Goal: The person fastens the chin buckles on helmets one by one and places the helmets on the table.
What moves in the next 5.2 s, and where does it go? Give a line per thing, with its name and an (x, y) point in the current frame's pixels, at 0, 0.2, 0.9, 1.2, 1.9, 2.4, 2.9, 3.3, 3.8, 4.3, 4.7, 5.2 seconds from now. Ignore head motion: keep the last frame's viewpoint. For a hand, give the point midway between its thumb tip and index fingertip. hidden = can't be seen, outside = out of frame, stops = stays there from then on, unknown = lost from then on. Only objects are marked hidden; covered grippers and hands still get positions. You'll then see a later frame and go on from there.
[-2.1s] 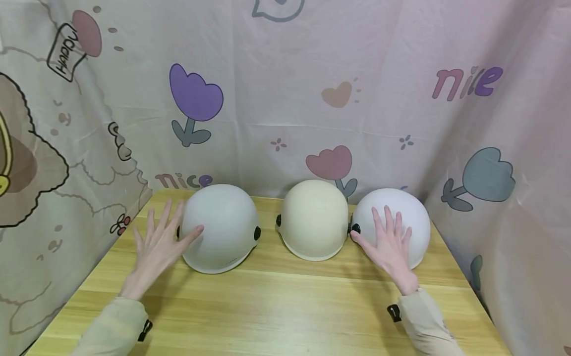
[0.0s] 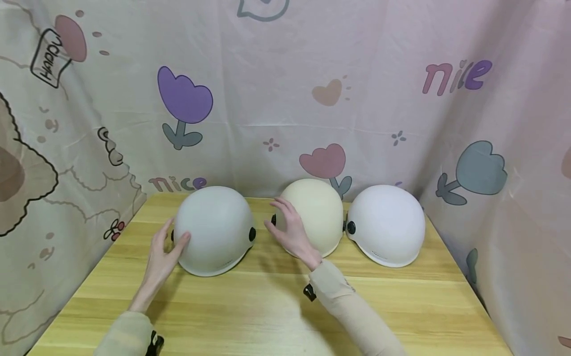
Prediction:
light gray helmet: (213, 230) (213, 230) (213, 230) (213, 230) (214, 231) (216, 231) (216, 228) (215, 224) (217, 222) (220, 221) (222, 220) (228, 217)
left hand: (169, 227) (169, 226) (168, 224) (168, 224) (166, 226) (167, 230) (173, 223) (171, 216) (174, 210) (179, 205) (179, 201) (186, 199)
right hand: (261, 213) (254, 213) (237, 214) (233, 215) (229, 217) (230, 217) (232, 215) (234, 211) (235, 210) (237, 208) stops

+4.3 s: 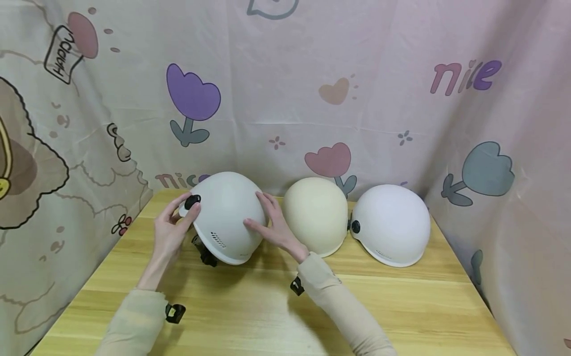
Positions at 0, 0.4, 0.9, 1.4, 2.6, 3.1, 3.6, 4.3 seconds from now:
light gray helmet: (227, 218) (229, 216) (235, 214) (234, 211) (232, 219) (229, 224) (232, 230) (233, 229)
left hand: (186, 201) (187, 197) (194, 195) (201, 205) (188, 218) (183, 215) (185, 220) (188, 220)
right hand: (244, 205) (243, 204) (245, 201) (252, 196) (259, 208) (259, 221) (262, 232) (251, 220)

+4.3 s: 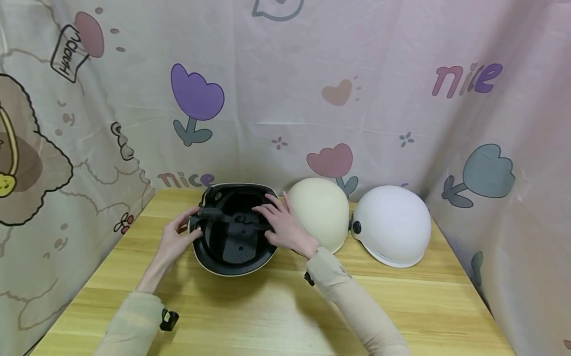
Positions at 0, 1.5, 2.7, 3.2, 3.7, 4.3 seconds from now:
right hand: (253, 220) (249, 220) (255, 207) (251, 204) stops

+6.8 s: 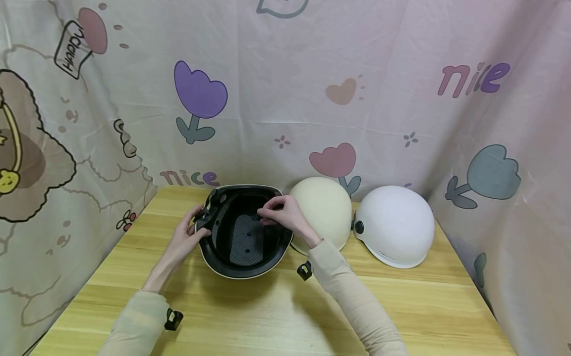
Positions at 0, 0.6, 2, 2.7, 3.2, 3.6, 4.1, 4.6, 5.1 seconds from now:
left hand: (197, 218) (190, 216) (187, 208) (182, 206) (186, 204) (202, 207) (209, 212) (217, 219) (219, 220)

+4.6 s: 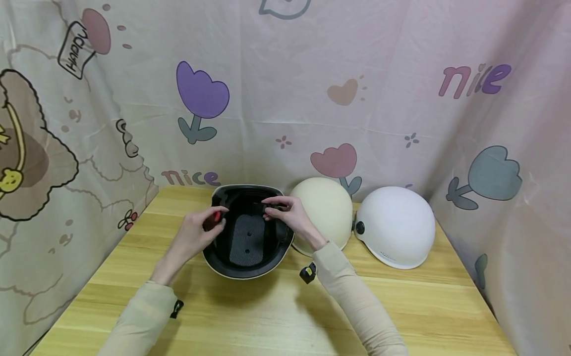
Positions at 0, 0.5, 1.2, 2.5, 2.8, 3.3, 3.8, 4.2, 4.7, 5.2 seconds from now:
left hand: (218, 218) (220, 219) (220, 221) (232, 221) (232, 226) (233, 217) (231, 222) (231, 217) (230, 226) (231, 230)

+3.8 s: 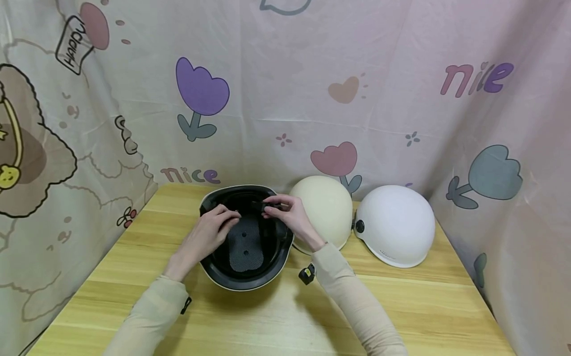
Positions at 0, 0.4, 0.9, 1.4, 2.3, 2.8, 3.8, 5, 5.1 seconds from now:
left hand: (231, 221) (231, 215) (230, 224) (231, 228) (234, 231) (234, 224) (212, 216) (206, 223) (205, 221)
right hand: (258, 206) (259, 207) (256, 210) (256, 212) (253, 217) (251, 216) (261, 214) (269, 203) (268, 203)

